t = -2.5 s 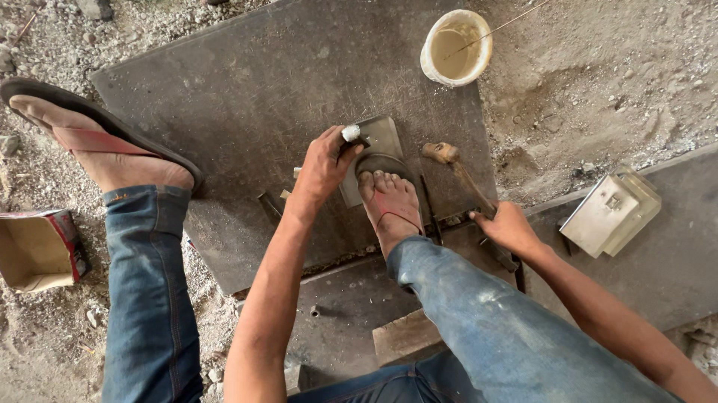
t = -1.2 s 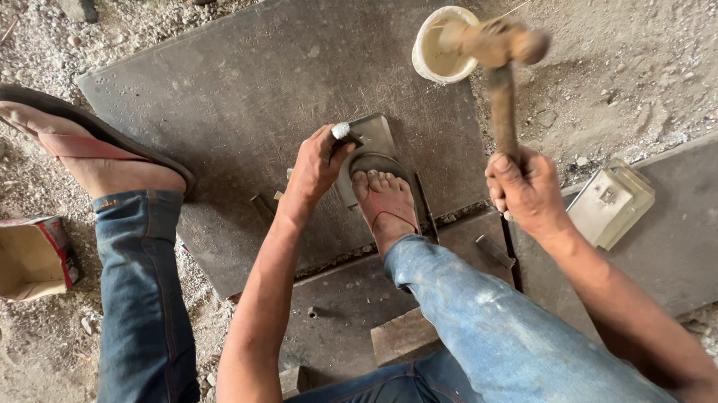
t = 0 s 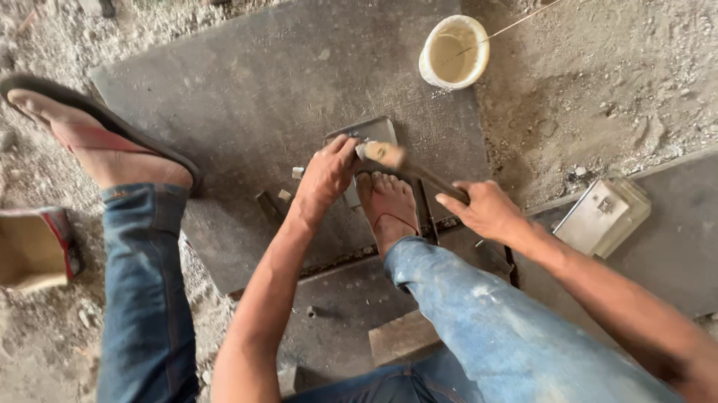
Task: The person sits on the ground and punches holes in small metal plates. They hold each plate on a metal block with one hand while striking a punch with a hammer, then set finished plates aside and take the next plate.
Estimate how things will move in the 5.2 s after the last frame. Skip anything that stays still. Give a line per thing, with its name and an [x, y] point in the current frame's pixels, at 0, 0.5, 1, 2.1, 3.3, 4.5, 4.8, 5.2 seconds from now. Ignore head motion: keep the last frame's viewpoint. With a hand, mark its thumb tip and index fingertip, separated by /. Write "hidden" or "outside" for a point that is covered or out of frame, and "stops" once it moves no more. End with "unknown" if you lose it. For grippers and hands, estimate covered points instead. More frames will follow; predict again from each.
wooden-handled hammer: [415, 171] [460, 185] [493, 136] [455, 165] hidden [614, 220] [463, 175] [552, 88]
steel punch: [361, 152] [351, 141] [355, 144] [359, 141] [365, 147] [365, 150] [351, 138] [363, 145]
right hand: [448, 193]/[467, 196] [461, 209]/[483, 222] [488, 184]/[492, 188] [466, 203]/[475, 222] [411, 182]/[416, 166] [394, 201]/[398, 184] [458, 206]/[476, 204] [464, 173]/[475, 167]

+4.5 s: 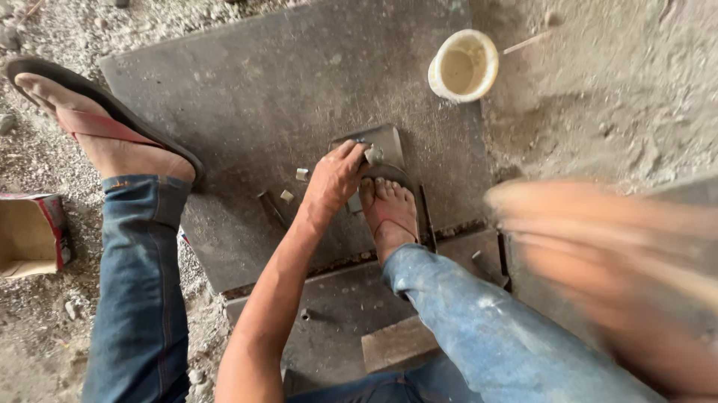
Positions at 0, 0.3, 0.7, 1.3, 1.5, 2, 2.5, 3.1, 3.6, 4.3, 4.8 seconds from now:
wooden-handled hammer: [611, 241] [464, 186] [558, 108] [461, 196] [454, 186] [428, 182] [460, 187] [475, 186] stops
steel punch: [370, 157] [357, 144] [369, 152] [357, 143] [365, 146] [366, 156] [310, 165] [333, 171] [333, 166] [323, 156] [323, 143]
left hand: [371, 163]/[369, 147] [369, 155]/[363, 141] [371, 157]/[364, 148] [371, 155]/[363, 141] [370, 156]/[362, 144] [368, 170]/[369, 152] [319, 166]/[319, 166] [336, 171]/[324, 148] [333, 166]/[326, 143] [335, 155]/[329, 131] [337, 140]/[329, 132]
right hand: [395, 209]/[400, 192] [457, 218]/[474, 216] [468, 185]/[478, 180] [455, 227]/[466, 225] [459, 225]/[472, 228] [433, 221]/[443, 213] [475, 215]/[492, 216] [393, 144]/[396, 122] [395, 137]/[396, 118] [392, 119]/[393, 110] [393, 118]/[398, 113]

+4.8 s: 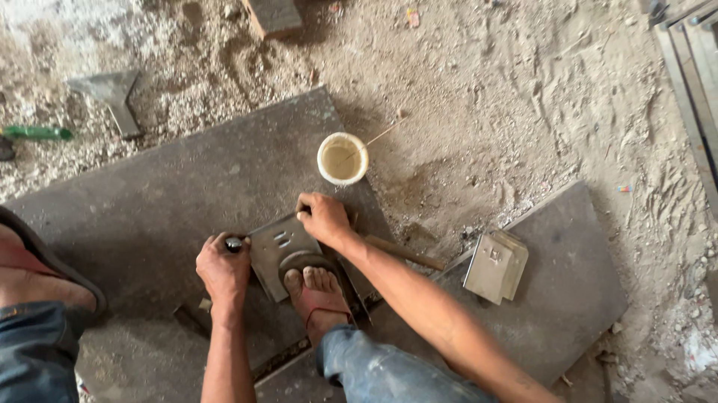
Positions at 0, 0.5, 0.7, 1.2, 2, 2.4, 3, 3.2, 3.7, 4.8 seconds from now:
right hand: [292, 210]/[296, 205] [300, 215]/[303, 212] [302, 215]/[304, 212] [298, 215]/[301, 211] [298, 217]/[298, 213] [300, 219]/[300, 214] [301, 219]/[301, 213] [300, 219]/[301, 213] [300, 220]/[301, 214] [306, 226]/[300, 219]

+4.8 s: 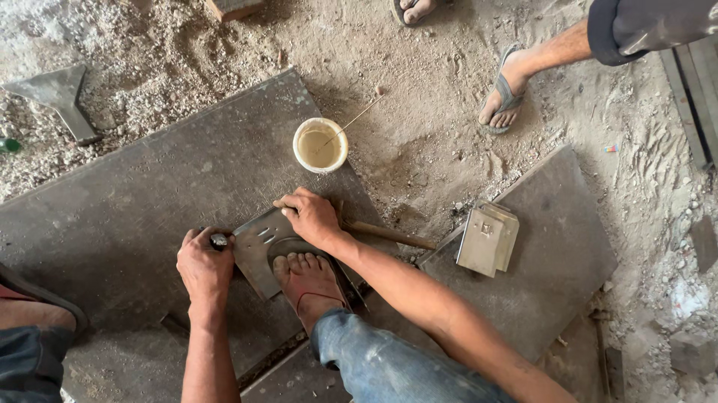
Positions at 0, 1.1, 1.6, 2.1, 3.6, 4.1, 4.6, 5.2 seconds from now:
steel punch: [219, 241] [220, 241] [172, 304] [222, 264] [246, 241] [207, 291] [236, 279] [247, 281]
left hand: [230, 238]/[224, 228] [231, 237]/[226, 229] [172, 277]/[191, 273] [238, 260]/[229, 248] [260, 242]/[249, 231] [226, 274]/[224, 280] [246, 271]/[236, 274] [252, 275]/[237, 270]
right hand: [283, 209]/[276, 202] [279, 209]/[275, 202] [285, 209]/[279, 201] [286, 211]/[279, 202] [387, 245]/[394, 226] [307, 224]/[306, 218] [302, 227]/[301, 221] [303, 228]/[300, 220]

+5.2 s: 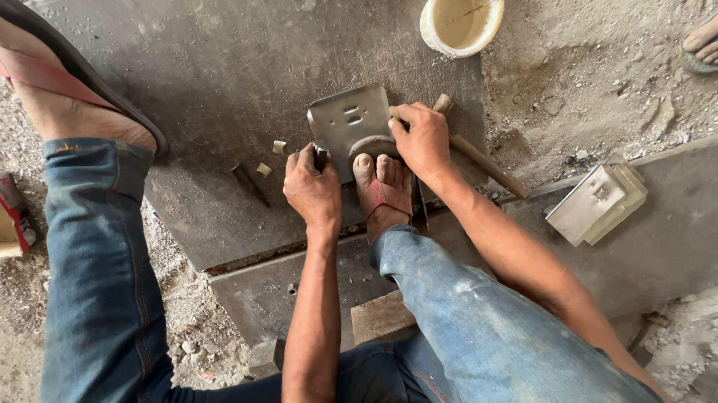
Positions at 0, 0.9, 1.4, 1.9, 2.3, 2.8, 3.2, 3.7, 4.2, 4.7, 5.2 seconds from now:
wooden-handled hammer: [472, 153] [472, 153] [472, 153] [472, 153] [472, 153] [472, 153] [472, 153] [459, 147] [584, 122] [403, 140] [445, 133]
steel punch: [320, 158] [288, 153] [165, 113] [307, 143] [312, 140] [312, 139] [286, 139] [335, 95] [344, 97] [346, 106] [344, 94]
slotted metal plate: [351, 131] [342, 132] [211, 74] stops
left hand: [326, 154]/[313, 143] [309, 155]/[305, 158] [186, 101]/[182, 106] [321, 141]/[311, 142] [320, 140]/[311, 141] [320, 136]/[310, 138] [276, 129]/[285, 128] [346, 106]/[333, 95] [350, 110]/[337, 97] [354, 117]/[344, 102] [351, 108]/[340, 96]
right hand: [392, 120]/[392, 110] [396, 114]/[395, 108] [387, 114]/[396, 111] [388, 113]/[395, 113] [387, 111]/[394, 113] [388, 110]/[395, 111] [431, 141]/[441, 129] [474, 175]/[493, 170] [552, 158]/[530, 166] [439, 165]/[447, 156] [454, 165]/[465, 184]

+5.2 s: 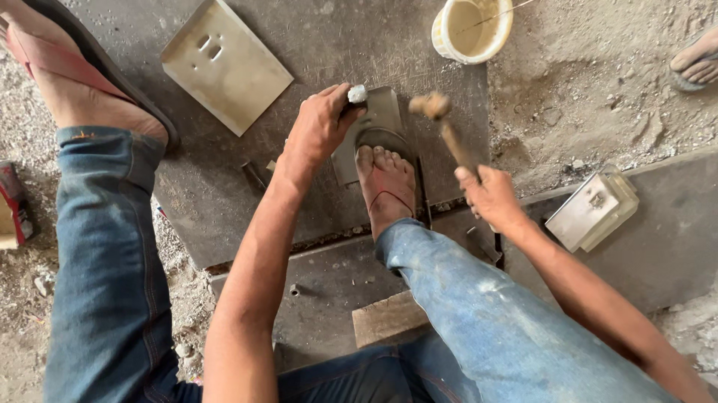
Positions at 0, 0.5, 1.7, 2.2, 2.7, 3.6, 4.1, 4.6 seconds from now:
wooden-handled hammer: [451, 139] [590, 136] [459, 150] [454, 143] [635, 85] [470, 130] [450, 154] [453, 164]
steel punch: [356, 97] [366, 105] [348, 105] [352, 112] [358, 113] [360, 113] [359, 121] [315, 119]
left hand: [362, 110]/[351, 99] [366, 115]/[356, 104] [358, 117]/[350, 107] [361, 123]/[353, 109] [363, 124]/[354, 112] [364, 125]/[356, 112] [358, 123]/[355, 107] [335, 122]/[327, 109]
right hand: [458, 171]/[467, 190] [484, 165]/[485, 175] [459, 181]/[477, 188] [456, 181]/[467, 201] [585, 138]/[547, 156] [479, 178]/[482, 196] [454, 190]/[475, 198] [456, 194]/[470, 203]

